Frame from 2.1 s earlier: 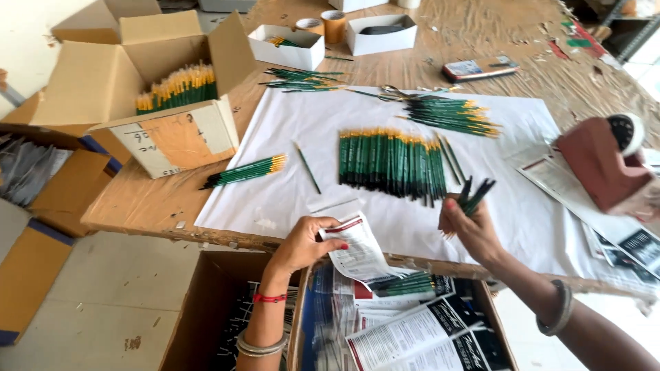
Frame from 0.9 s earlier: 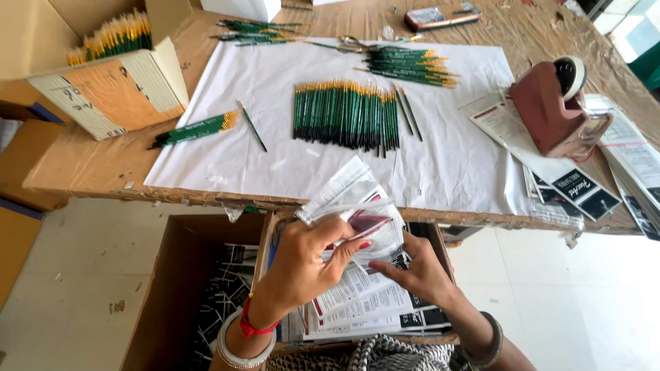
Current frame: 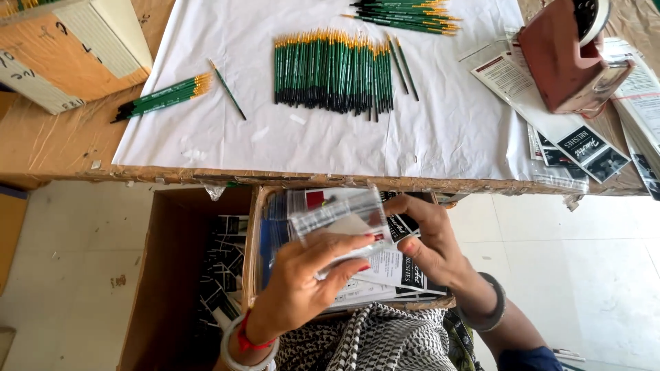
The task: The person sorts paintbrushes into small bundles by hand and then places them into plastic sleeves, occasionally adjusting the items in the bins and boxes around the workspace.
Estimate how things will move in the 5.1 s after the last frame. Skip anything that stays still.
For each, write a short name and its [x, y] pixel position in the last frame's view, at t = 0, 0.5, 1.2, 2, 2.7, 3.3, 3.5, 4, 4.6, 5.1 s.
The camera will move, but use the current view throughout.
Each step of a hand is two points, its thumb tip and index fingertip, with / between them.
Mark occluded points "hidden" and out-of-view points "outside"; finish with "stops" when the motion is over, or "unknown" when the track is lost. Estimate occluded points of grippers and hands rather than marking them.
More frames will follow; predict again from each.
printed plastic sleeve: [345, 225] [355, 245] [274, 182] [266, 178] [272, 185] [273, 183] [272, 183] [274, 186] [277, 191] [283, 193]
small bundle of green paintbrushes: [163, 98] [163, 98] [163, 98] [163, 98] [163, 98] [163, 98] [163, 98] [163, 98] [133, 109] [429, 116]
left hand: [365, 270]/[366, 237] [370, 271]/[362, 247] [273, 186]/[271, 179] [270, 191]/[267, 186] [266, 191]/[266, 188] [265, 188]/[267, 185] [266, 188]/[267, 184] [270, 191]/[268, 183] [271, 198]/[266, 195] [276, 194]/[274, 188]
right hand: [399, 243]/[377, 219] [375, 224]/[374, 236] [274, 110]/[266, 112] [251, 119]/[240, 114] [246, 102]/[236, 97] [364, 87]/[343, 82] [360, 69]/[336, 67] [200, 109]/[185, 91] [157, 112]/[150, 98] [411, 111]/[411, 137]

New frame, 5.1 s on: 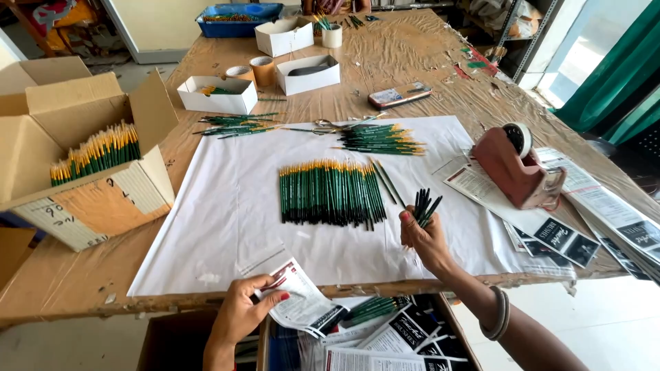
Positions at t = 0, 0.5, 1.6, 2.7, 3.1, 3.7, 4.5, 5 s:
printed plastic sleeve: [296, 297] [407, 316] outside [409, 368] [368, 353] [375, 370] [390, 341] [390, 341]
small bundle of green paintbrushes: [420, 214] [457, 315] hidden hidden hidden hidden hidden hidden
left hand: [289, 299]/[287, 292] [391, 336]/[398, 316] outside/[366, 365] [351, 359]/[349, 344] [372, 370]/[375, 356] outside outside [349, 229]/[348, 229]
right hand: [404, 213]/[407, 234] [458, 325]/[435, 319] outside/[411, 352] outside/[427, 358] [383, 367]/[377, 314] [411, 310]/[404, 303] outside/[335, 366] [390, 211]/[394, 211]

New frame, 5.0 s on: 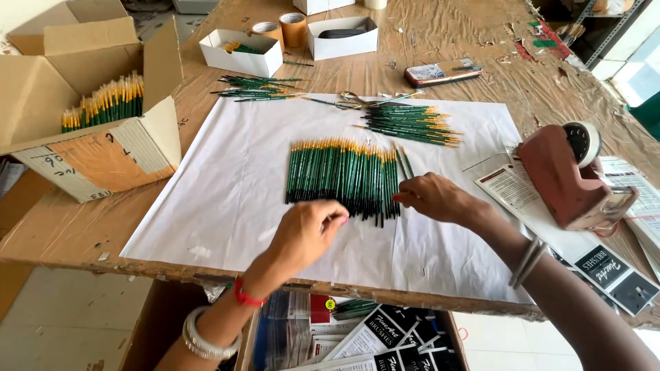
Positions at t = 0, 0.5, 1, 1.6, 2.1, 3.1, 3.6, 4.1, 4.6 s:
single green paintbrush: hidden hidden hidden [352, 148] [249, 70] hidden hidden hidden hidden
bunch of green paintbrushes: hidden hidden hidden hidden hidden [407, 173] [344, 193] stops
left hand: [345, 219]/[344, 219] [360, 187]/[348, 187] [355, 194]/[346, 197] [333, 165]/[327, 171] [272, 93]/[267, 90] [300, 137]/[289, 130] [290, 160]/[343, 163] [346, 200]/[344, 194] [353, 215]/[351, 205]
right hand: [396, 203]/[402, 204] [401, 178]/[415, 190] [399, 180]/[411, 181] [402, 182]/[412, 183] [401, 182]/[410, 182] [395, 164]/[410, 176] [327, 224]/[319, 221] [339, 220]/[333, 217] [335, 225]/[331, 224]

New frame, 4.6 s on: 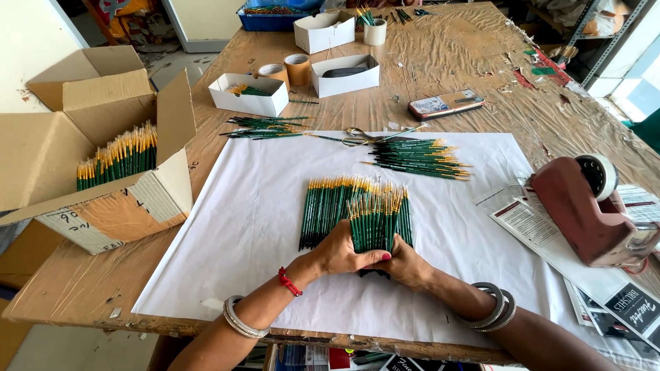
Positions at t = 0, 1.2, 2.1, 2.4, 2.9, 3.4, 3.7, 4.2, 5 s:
bunch of green paintbrushes: [373, 231] [372, 227] [373, 229] [372, 229] [372, 231] [345, 254] [335, 268] [365, 222] [371, 225]
single green paintbrush: hidden hidden hidden hidden [312, 194] [297, 187] [381, 158] hidden hidden
left hand: [386, 254]/[382, 244] [377, 249]/[381, 240] [362, 223]/[366, 208] [364, 228]/[369, 214] [301, 186]/[303, 182] [319, 190]/[322, 182] [394, 170]/[402, 163] [343, 158]/[380, 178] [384, 249]/[392, 235]
right hand: [363, 263]/[359, 262] [362, 261]/[358, 257] [357, 260]/[351, 255] [356, 262]/[350, 259] [357, 263]/[348, 258] [348, 283]/[334, 278] [336, 297]/[330, 302] [354, 248]/[343, 246] [362, 256]/[358, 250]

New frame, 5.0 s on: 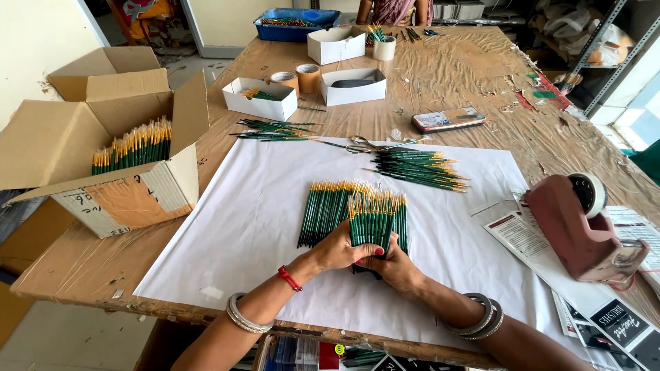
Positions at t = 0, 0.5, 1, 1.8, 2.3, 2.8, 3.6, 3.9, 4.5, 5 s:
left hand: [382, 251]/[390, 239] [384, 255]/[392, 240] [380, 252]/[390, 242] [381, 253]/[391, 243] [381, 249]/[387, 243] [382, 254]/[384, 241] [349, 201]/[355, 203] [368, 217]/[362, 214] [365, 211]/[363, 217] [358, 206]/[360, 208]
right hand: [360, 259]/[357, 252] [359, 264]/[355, 260] [358, 263]/[355, 259] [356, 264]/[352, 259] [360, 257]/[355, 253] [362, 259]/[357, 256] [358, 254]/[355, 246] [353, 259]/[346, 251] [359, 257]/[347, 244] [360, 255]/[345, 245]

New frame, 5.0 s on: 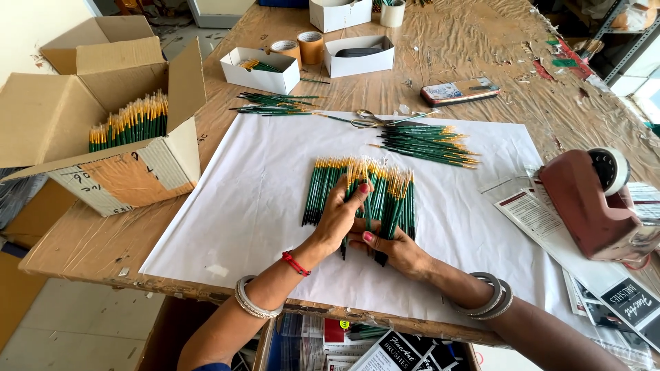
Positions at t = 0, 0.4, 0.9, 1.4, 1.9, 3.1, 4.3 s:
bunch of green paintbrushes: [375, 211] [368, 211] [365, 203] [327, 225] [171, 223] [211, 269] [211, 269]
bunch of green paintbrushes: hidden hidden hidden hidden hidden [466, 217] [416, 241]
left hand: [367, 185]/[368, 187] [384, 202]/[383, 202] [386, 201]/[382, 207] [347, 209]/[340, 223] [227, 206]/[207, 187] [215, 186]/[201, 172] [436, 278]/[439, 263]
right hand: [368, 236]/[352, 225] [368, 237]/[351, 227] [367, 235]/[352, 230] [366, 222]/[353, 230] [402, 176]/[392, 184] [445, 220]/[443, 197] [400, 274]/[400, 251]

